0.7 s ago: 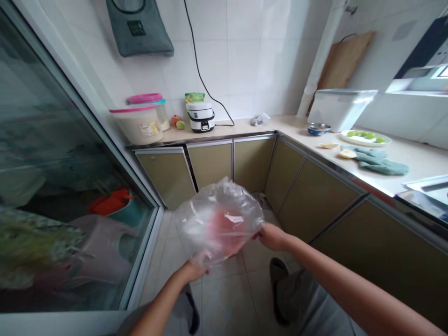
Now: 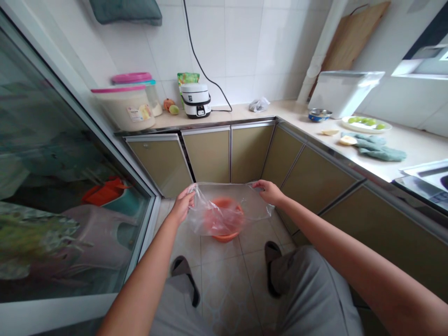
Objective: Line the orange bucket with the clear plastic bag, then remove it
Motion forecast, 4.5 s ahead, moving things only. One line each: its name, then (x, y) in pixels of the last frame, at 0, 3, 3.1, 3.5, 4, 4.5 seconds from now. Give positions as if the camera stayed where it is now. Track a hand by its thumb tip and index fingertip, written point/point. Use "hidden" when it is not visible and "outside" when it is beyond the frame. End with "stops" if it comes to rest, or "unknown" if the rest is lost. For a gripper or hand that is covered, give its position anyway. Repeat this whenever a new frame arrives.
clear plastic bag: (227, 209) (222, 215) (223, 216) (229, 219) (231, 215) (233, 217)
left hand: (198, 193)/(197, 186) (206, 210)/(208, 209) (205, 210)/(208, 209) (212, 217)/(215, 217) (213, 212)/(214, 209) (222, 207)/(226, 205)

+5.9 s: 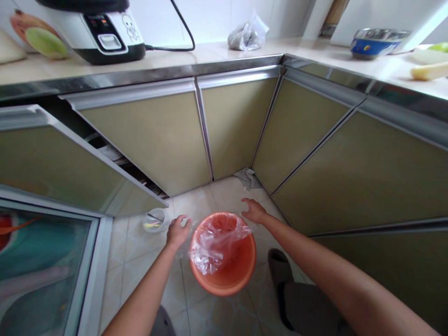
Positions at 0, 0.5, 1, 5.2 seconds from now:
clear plastic bag: (218, 245) (219, 245) (223, 252) (222, 269)
left hand: (189, 220)/(188, 220) (189, 264)/(191, 261) (194, 300)/(200, 303) (196, 283)/(198, 271)
right hand: (244, 213)/(242, 202) (250, 242)/(246, 242) (268, 266)/(265, 271) unknown

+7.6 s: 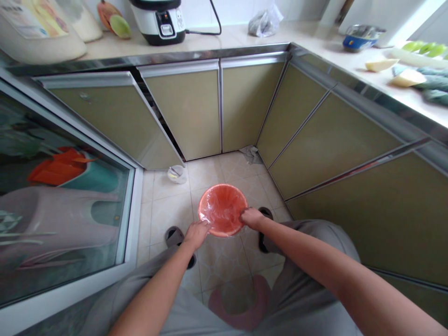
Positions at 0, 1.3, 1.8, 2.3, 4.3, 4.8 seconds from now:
clear plastic bag: (223, 211) (224, 211) (223, 214) (220, 207) (226, 271) (232, 269)
left hand: (207, 231)/(210, 232) (191, 201)/(186, 197) (201, 219)/(203, 224) (189, 201)/(189, 203) unknown
right hand: (245, 220)/(243, 223) (254, 191)/(254, 187) (249, 207)/(249, 211) (241, 187)/(239, 185) (250, 245)/(249, 245) (260, 233)/(260, 229)

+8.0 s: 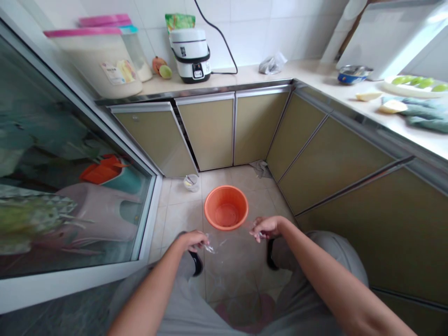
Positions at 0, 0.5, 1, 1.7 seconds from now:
clear plastic bag: (234, 266) (231, 172) (220, 192) (226, 180)
left hand: (209, 239)/(205, 238) (148, 99)/(161, 106) (217, 223)/(211, 222) (179, 162)/(182, 163)
right hand: (250, 234)/(255, 236) (279, 83)/(270, 91) (243, 214)/(250, 217) (271, 157)/(272, 161)

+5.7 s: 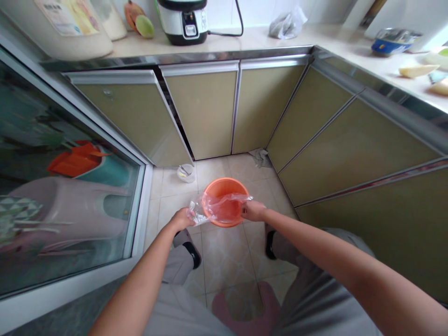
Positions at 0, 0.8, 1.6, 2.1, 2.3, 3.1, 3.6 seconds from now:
left hand: (195, 223)/(194, 215) (203, 219)/(197, 212) (196, 209)/(194, 208) (202, 208)/(204, 202) (203, 205)/(205, 205) (205, 185)/(205, 187) (206, 188)/(206, 190)
right hand: (243, 214)/(244, 215) (245, 203)/(245, 206) (251, 196)/(250, 200) (247, 200)/(244, 189) (246, 198)/(245, 195) (240, 177)/(240, 179) (240, 179)/(240, 180)

